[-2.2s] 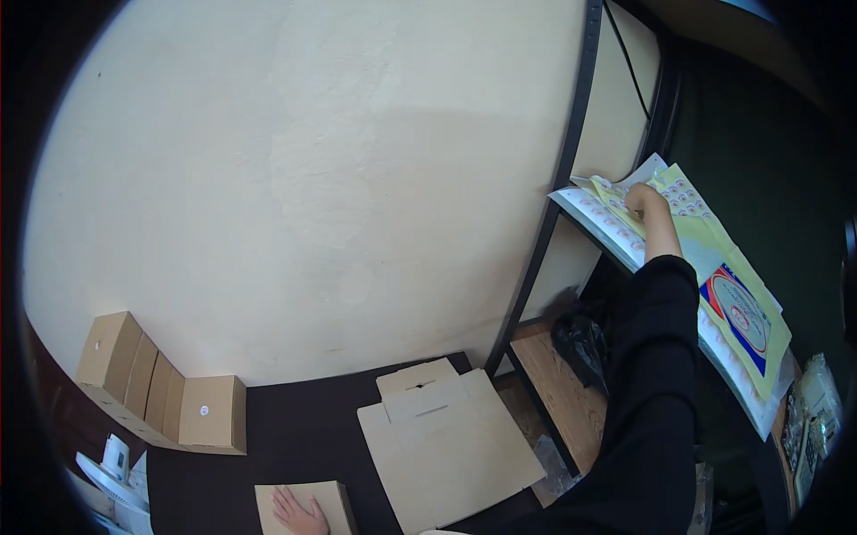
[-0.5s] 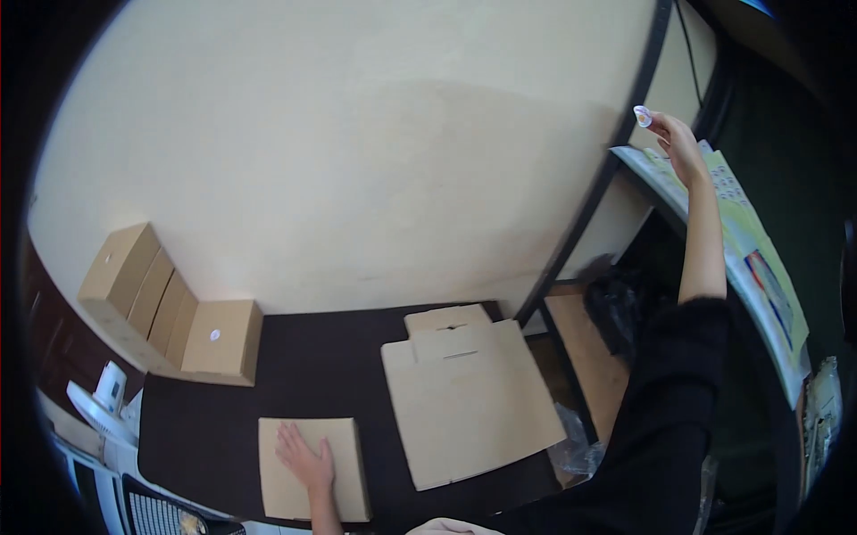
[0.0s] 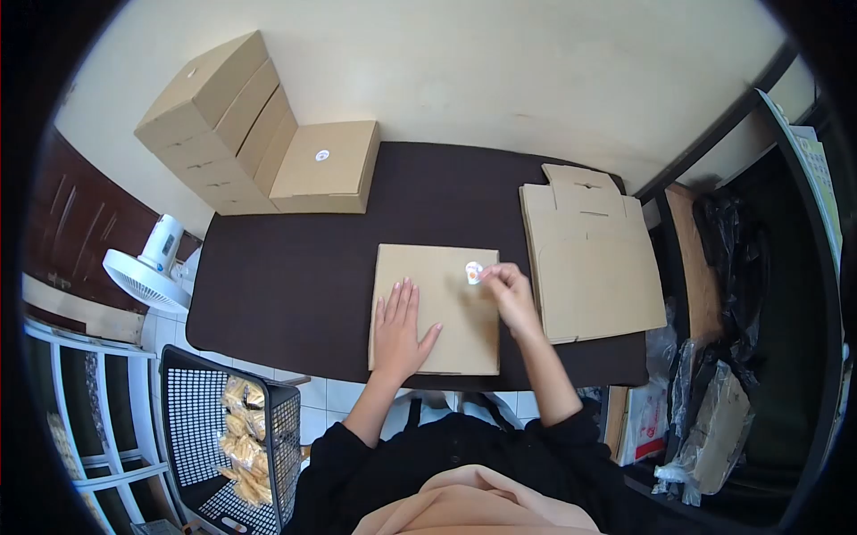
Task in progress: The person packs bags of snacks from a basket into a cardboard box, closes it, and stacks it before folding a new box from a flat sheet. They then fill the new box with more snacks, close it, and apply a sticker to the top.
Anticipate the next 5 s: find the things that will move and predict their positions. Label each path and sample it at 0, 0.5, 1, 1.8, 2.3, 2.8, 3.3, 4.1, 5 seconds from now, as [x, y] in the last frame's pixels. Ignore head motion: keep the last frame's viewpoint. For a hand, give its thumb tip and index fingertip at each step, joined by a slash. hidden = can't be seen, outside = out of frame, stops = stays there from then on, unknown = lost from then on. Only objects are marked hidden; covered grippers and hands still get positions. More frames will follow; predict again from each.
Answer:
round white sticker: [474, 273] [438, 305] [437, 305] [436, 305] [433, 306] [435, 305] [434, 308] [436, 305] [303, 149]
closed cardboard box: [435, 309] [435, 309] [435, 309] [435, 309] [435, 309] [435, 309] [437, 306] [437, 306] [311, 161]
left hand: [438, 327]/[414, 286] [427, 333]/[414, 293] [426, 332]/[421, 297] [426, 333]/[428, 308] [422, 346]/[428, 318] [419, 344]/[416, 313] [422, 351]/[427, 322] [390, 360]/[372, 338] [274, 206]/[254, 208]
right hand: [482, 275]/[480, 277] [445, 309]/[452, 310] [443, 308]/[451, 308] [442, 308]/[450, 308] [444, 306]/[472, 301] [438, 311]/[470, 293] [433, 336]/[438, 304] [476, 377]/[493, 340] [330, 203]/[345, 170]

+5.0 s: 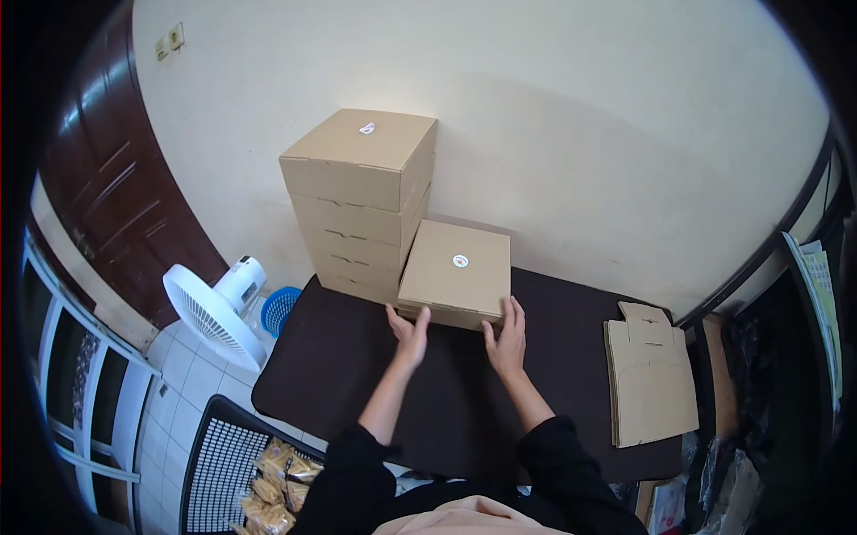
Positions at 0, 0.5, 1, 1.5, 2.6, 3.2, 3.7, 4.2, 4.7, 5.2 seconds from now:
round white sticker: [461, 261] [462, 242] stops
foldable cardboard box sheet: [652, 377] [652, 377] [652, 377] [652, 377] [654, 382] [653, 375] [627, 405] [526, 429] [524, 431] [534, 434]
left hand: [427, 308]/[389, 299] [449, 301]/[416, 290] [469, 368]/[448, 349] [496, 431]/[485, 393] [632, 431]/[619, 420] [624, 434]/[615, 426] [586, 437]/[579, 421] [445, 476]/[455, 466] [436, 455]/[458, 458] [481, 491]/[485, 465]
right hand: [488, 321]/[510, 296] [481, 301]/[500, 280] [519, 417]/[531, 387] [631, 435]/[650, 429] [664, 433]/[664, 431] [675, 410]/[668, 413] [627, 461]/[626, 456] [578, 493]/[592, 481] [580, 494]/[585, 479] [592, 481]/[627, 455]

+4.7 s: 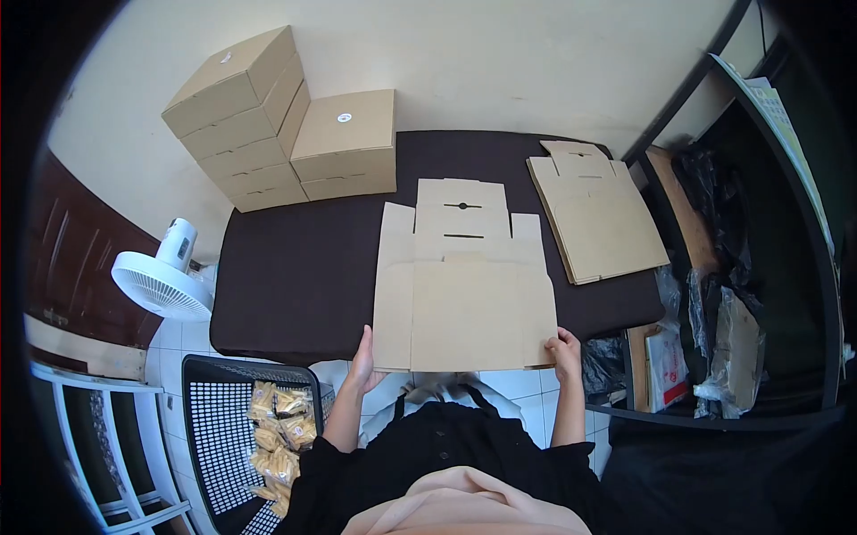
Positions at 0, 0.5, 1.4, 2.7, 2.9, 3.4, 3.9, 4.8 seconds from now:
foldable cardboard box sheet: [463, 284] [463, 275] [498, 236] [478, 260] [484, 257] [482, 258] [481, 262] [482, 266]
left hand: [367, 326]/[396, 326] [397, 340]/[397, 310] [384, 281]/[358, 263] [424, 312]/[411, 281] [471, 313]/[449, 278] [476, 321]/[461, 284] [409, 322]/[417, 283] [439, 361]/[430, 313]
right hand: [548, 344]/[549, 327] [548, 321]/[578, 282] [613, 213]/[613, 205] [546, 296]/[564, 278] [517, 294]/[523, 271] [476, 310]/[497, 278] [561, 318]/[557, 290] [544, 334]/[546, 308]

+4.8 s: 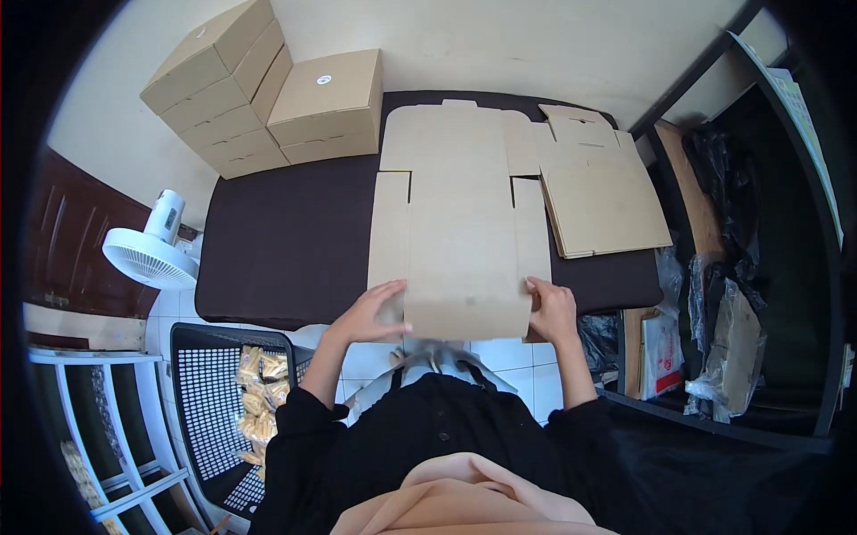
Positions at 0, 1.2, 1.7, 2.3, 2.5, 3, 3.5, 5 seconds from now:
foldable cardboard box sheet: [461, 233] [459, 227] [459, 225] [455, 215] [456, 214] [459, 239] [460, 274] [458, 220]
left hand: [408, 332]/[403, 281] [418, 305]/[395, 258] [427, 316]/[404, 261] [433, 297]/[415, 257] [436, 295]/[416, 254] [436, 297]/[418, 256] [366, 229]/[367, 215] [377, 308]/[367, 292]
right hand: [525, 310]/[530, 282] [497, 337]/[516, 298] [503, 304]/[520, 271] [518, 162]/[539, 153] [519, 149]/[525, 153] [559, 222]/[557, 215] [548, 271]/[542, 262] [522, 257]/[536, 234]

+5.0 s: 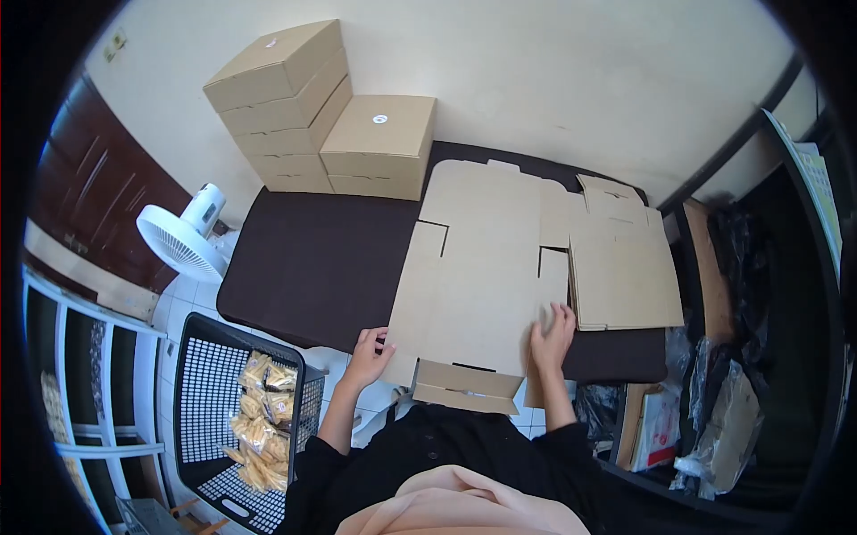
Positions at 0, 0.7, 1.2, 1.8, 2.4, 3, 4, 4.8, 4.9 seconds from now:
left hand: [394, 348]/[388, 331] [377, 357]/[377, 346] [384, 362]/[383, 352] [434, 367]/[437, 363] [429, 364]/[436, 359] [415, 364]/[440, 357] [432, 366]/[440, 346] [441, 367]/[437, 357] [447, 365]/[447, 359]
right hand: [538, 324]/[554, 304] [560, 400]/[543, 388] [544, 401]/[543, 400] [527, 384]/[526, 373] [523, 383]/[514, 365] [524, 382]/[516, 362] [518, 381]/[524, 348] [495, 373]/[510, 355] [486, 374]/[493, 362]

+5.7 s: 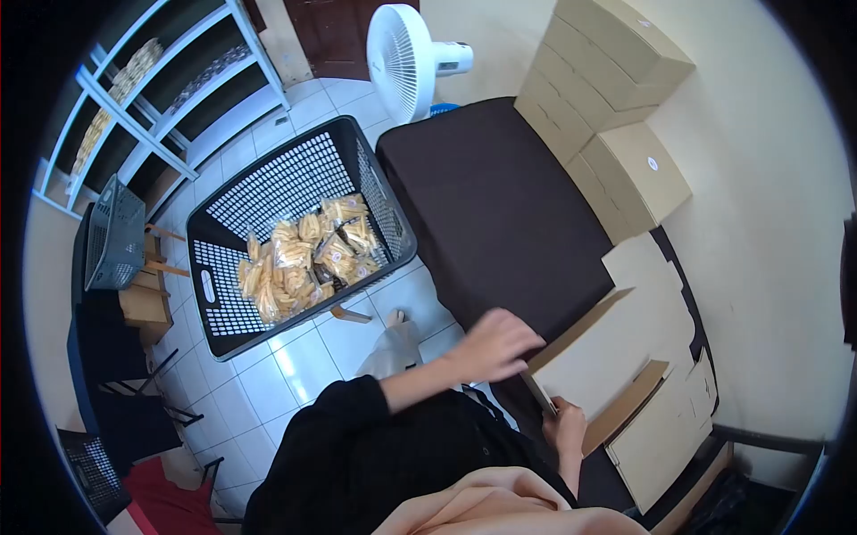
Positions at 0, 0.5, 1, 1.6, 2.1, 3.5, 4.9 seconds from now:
clear bag of snack sticks: [339, 258] [339, 258] [339, 262] [359, 244] [395, 242] [570, 364] [560, 374]
clear bag of snack sticks: [292, 254] [292, 254] [292, 254] [292, 254] [294, 247] [558, 309] [601, 348]
left hand: [523, 364]/[537, 343] [313, 251]/[309, 260] [352, 267]/[327, 274] [339, 259]/[357, 233] [302, 264]/[305, 244] [559, 297]/[561, 283] [436, 269]/[443, 257]
right hand: [544, 415]/[552, 399] [417, 290]/[423, 264] [376, 276]/[373, 257] [349, 249]/[368, 237] [391, 236]/[406, 231] [567, 373]/[597, 366] [597, 367]/[607, 353]

